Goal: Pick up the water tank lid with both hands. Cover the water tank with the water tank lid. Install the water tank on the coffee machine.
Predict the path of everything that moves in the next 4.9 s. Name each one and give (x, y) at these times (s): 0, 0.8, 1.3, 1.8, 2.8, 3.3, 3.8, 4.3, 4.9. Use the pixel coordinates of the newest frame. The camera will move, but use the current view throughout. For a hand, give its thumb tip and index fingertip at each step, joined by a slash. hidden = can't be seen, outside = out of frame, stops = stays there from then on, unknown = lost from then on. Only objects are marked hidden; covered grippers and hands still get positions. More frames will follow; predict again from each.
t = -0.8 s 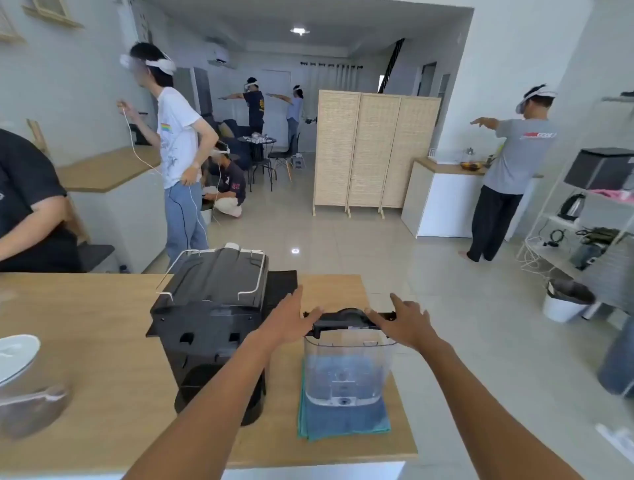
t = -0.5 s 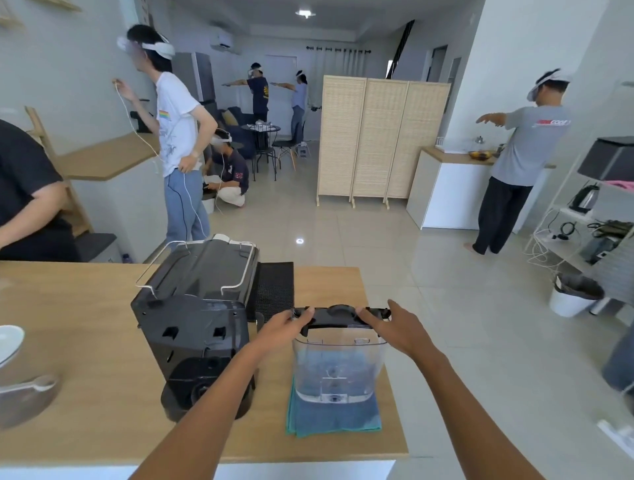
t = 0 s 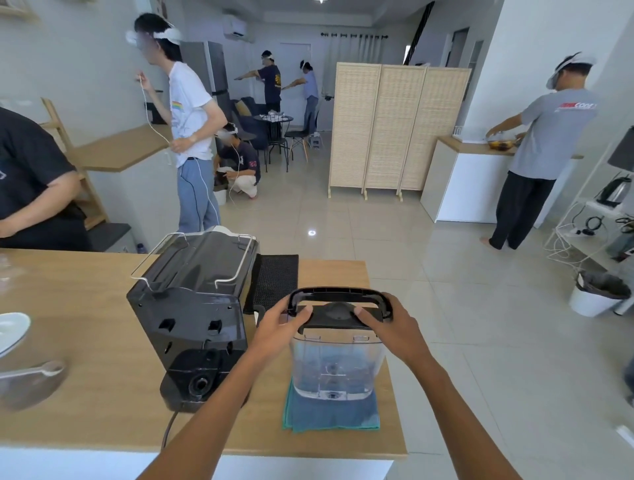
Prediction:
black water tank lid: (339, 310) (340, 307) (339, 320) (340, 319) (287, 329) (214, 322) (185, 308) (187, 302) (186, 308)
clear plastic water tank: (336, 363) (336, 363) (336, 363) (336, 365) (288, 385) (214, 379) (178, 363) (174, 354) (167, 357)
left hand: (311, 307)/(307, 295) (312, 289)/(302, 274) (318, 326)/(297, 289) (330, 346)/(301, 291) (262, 371)/(243, 310) (177, 363)/(164, 305) (143, 342)/(130, 285) (148, 329)/(132, 278) (146, 333)/(127, 282)
right hand: (357, 307)/(372, 293) (372, 292)/(386, 276) (363, 324)/(386, 288) (355, 347)/(383, 295) (304, 366)/(330, 304) (216, 354)/(257, 297) (181, 340)/(223, 287) (174, 329)/(220, 281) (173, 335)/(223, 286)

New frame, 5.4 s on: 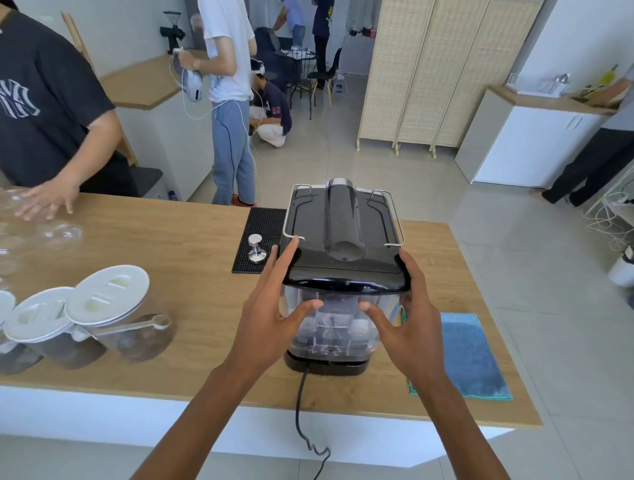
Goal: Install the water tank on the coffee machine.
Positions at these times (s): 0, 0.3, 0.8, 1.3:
black water tank lid: (347, 268) (345, 280) stops
left hand: (321, 298)/(293, 238) (322, 307)/(293, 248) (321, 311)/(292, 253) (299, 341)/(276, 295)
right hand: (360, 303)/(400, 249) (362, 313)/(400, 259) (358, 315)/(399, 263) (370, 343)/(396, 312)

